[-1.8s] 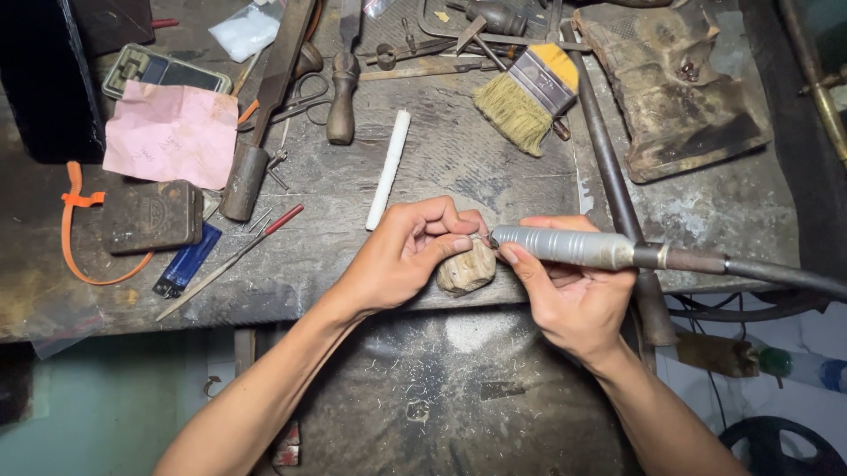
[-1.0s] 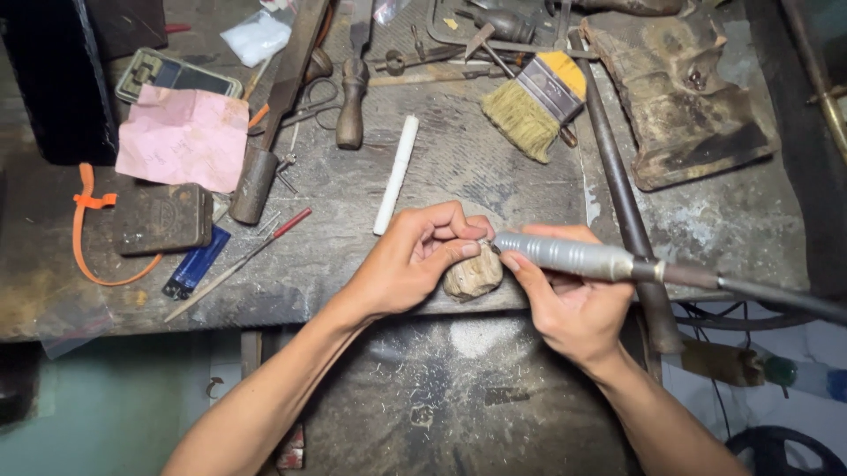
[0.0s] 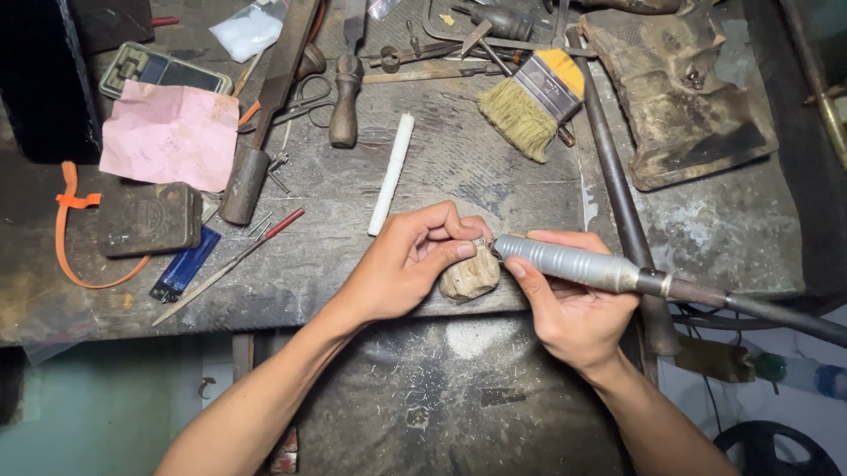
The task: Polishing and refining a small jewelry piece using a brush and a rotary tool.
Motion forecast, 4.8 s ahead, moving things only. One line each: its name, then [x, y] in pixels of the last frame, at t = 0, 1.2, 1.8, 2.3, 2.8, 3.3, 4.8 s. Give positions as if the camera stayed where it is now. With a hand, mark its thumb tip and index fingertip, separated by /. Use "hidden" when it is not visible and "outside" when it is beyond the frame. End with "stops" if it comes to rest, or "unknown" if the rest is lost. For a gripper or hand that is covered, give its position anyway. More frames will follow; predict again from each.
silver rotary tool handpiece: [573, 263] [586, 277] [597, 266] [596, 265] [597, 275] [595, 274] [587, 264]
silver ring with blue stone: [479, 243] [477, 243] [464, 235] [443, 240] hidden hidden [477, 242]
white wax stick: [392, 175] [392, 175] [392, 175] [397, 167] [467, 221] [465, 218] [392, 175]
left hand: [472, 247]/[465, 250] [466, 245]/[464, 247] [463, 244]/[459, 228] [410, 200]/[387, 187] [456, 242]/[466, 222] [452, 241]/[463, 217] [468, 240]/[486, 230]
right hand: [512, 257]/[538, 240] [538, 269]/[562, 245] [555, 259]/[573, 236] [552, 262]/[571, 238] [553, 274]/[570, 245] [552, 272]/[570, 243] [550, 257]/[561, 240]

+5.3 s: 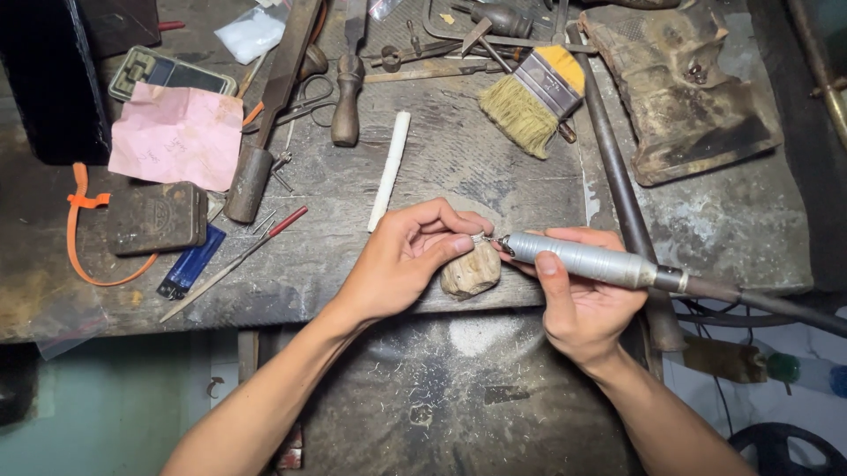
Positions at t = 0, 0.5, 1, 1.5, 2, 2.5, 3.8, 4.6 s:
left hand: [470, 242]/[476, 239] [472, 242]/[465, 244] [473, 240]/[463, 249] [475, 239]/[472, 248] [474, 240]/[459, 250] [474, 240]/[467, 249] stops
right hand: [543, 254]/[561, 235] [541, 255]/[556, 235] [528, 254]/[545, 236] [527, 253]/[542, 236] [523, 253]/[541, 234] [521, 252]/[540, 233] [538, 259]/[553, 240] [520, 263]/[547, 241]

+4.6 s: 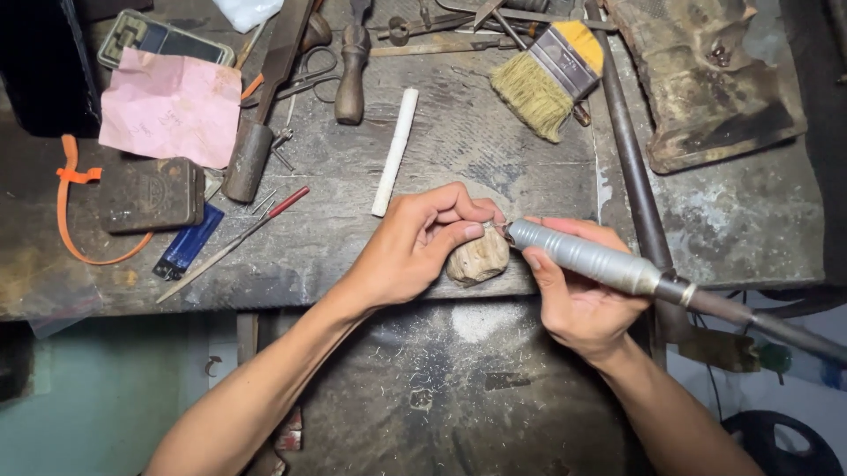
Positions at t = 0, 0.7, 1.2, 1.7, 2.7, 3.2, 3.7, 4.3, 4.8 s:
silver rotary tool handpiece: [585, 258] [583, 251] [581, 248] [581, 244] [569, 244] [596, 252] [611, 259] [604, 257] [605, 253]
silver ring with blue stone: [487, 225] [486, 227] [486, 226] [487, 226] [487, 227] [486, 225] [482, 216] [474, 213] [479, 220]
left hand: [479, 225]/[477, 233] [478, 226]/[473, 234] [478, 226]/[470, 236] [480, 227]/[469, 234] [479, 228]/[468, 235] [480, 226]/[482, 227] [476, 226]/[482, 206] [474, 229]/[469, 191] [466, 206]/[486, 202]
right hand: [531, 251]/[560, 229] [524, 247]/[551, 227] [521, 246]/[544, 224] [518, 245]/[540, 220] [506, 244]/[526, 221] [520, 243]/[546, 222] [545, 247]/[569, 222] [543, 247]/[570, 221] [548, 241]/[574, 216]

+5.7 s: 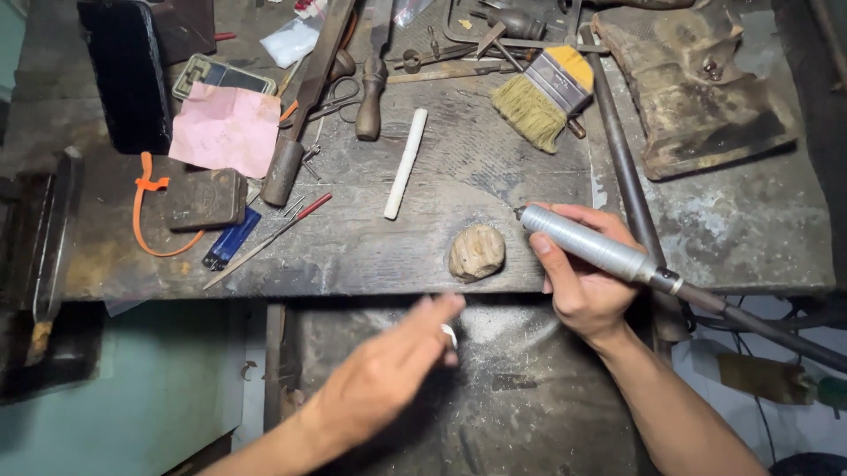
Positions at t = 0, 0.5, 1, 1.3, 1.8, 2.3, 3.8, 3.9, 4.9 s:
silver rotary tool handpiece: [589, 243] [590, 249] [571, 246] [565, 248] [583, 242] [620, 215] [599, 222] stops
silver ring with blue stone: [449, 336] [435, 255] [433, 248] [433, 248] [433, 248] [450, 226] [479, 221] [480, 221] [486, 215]
white wax stick: [406, 164] [406, 164] [414, 160] [469, 199] [436, 169] [398, 153] stops
left hand: [445, 351]/[451, 317] [443, 268]/[437, 264] [420, 177]/[402, 173] [460, 216]/[470, 210] [431, 193]/[432, 185] [454, 238]/[455, 200] [479, 233]/[487, 214] [480, 235]/[485, 215] [471, 219]/[482, 213]
right hand: [537, 236]/[554, 213] [534, 234]/[551, 205] [528, 237]/[542, 208] [518, 243]/[534, 217] [542, 234]/[549, 213] [592, 207]/[595, 184] [565, 216]/[576, 203] stops

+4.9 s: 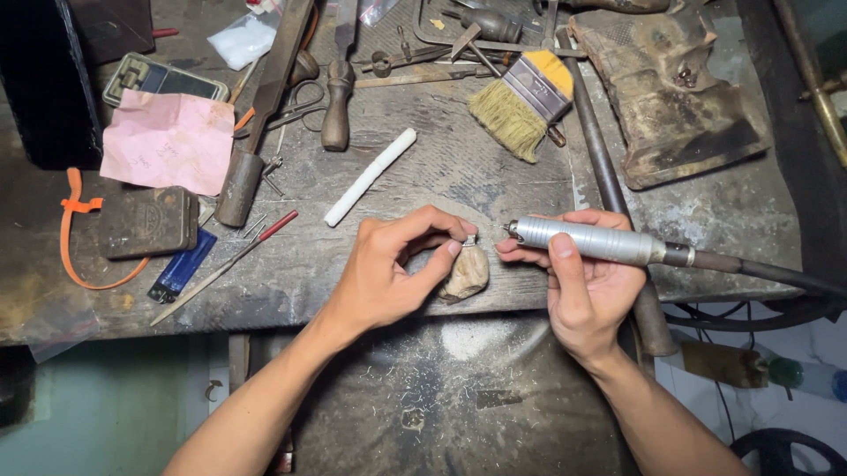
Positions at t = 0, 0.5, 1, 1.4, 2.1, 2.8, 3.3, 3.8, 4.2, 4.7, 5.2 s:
silver rotary tool handpiece: [589, 242] [588, 240] [587, 240] [586, 239] [587, 238] [569, 257] [567, 259] [567, 260] [566, 261] [568, 262] [561, 265]
left hand: [453, 245]/[465, 238] [455, 247]/[458, 242] [454, 251]/[457, 238] [452, 246]/[462, 239] [450, 246]/[466, 235] [452, 246]/[462, 243] [456, 247]/[459, 244] [454, 246]/[450, 252] stops
right hand: [552, 238]/[567, 218] [552, 237]/[566, 217] [554, 236]/[566, 218] [553, 236]/[565, 218] [553, 235]/[564, 218] [529, 256]/[542, 235] [529, 259]/[547, 240] [525, 258]/[548, 239] [520, 257]/[541, 241] [525, 259]/[546, 241] [510, 263]/[534, 245]

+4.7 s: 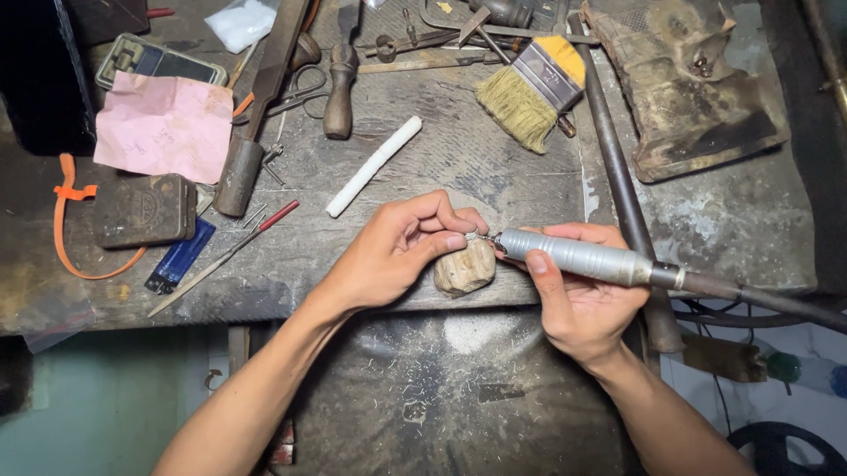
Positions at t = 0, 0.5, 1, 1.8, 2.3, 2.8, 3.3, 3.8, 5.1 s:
silver rotary tool handpiece: [578, 257] [572, 259] [571, 258] [573, 254] [573, 252] [616, 244] [610, 239] [575, 253] [571, 252]
left hand: [464, 238]/[453, 244] [463, 236]/[458, 244] [461, 237]/[462, 243] [463, 236]/[459, 242] [463, 236]/[457, 243] [463, 232]/[468, 234] [462, 235]/[468, 236] [462, 238]/[462, 241] [462, 236]/[459, 245]
right hand: [534, 252]/[556, 235] [519, 256]/[544, 239] [518, 256]/[543, 239] [517, 251]/[536, 231] [514, 251]/[532, 229] [579, 247]/[604, 223] [581, 242]/[594, 211] [535, 253]/[552, 232] [516, 252]/[535, 234]

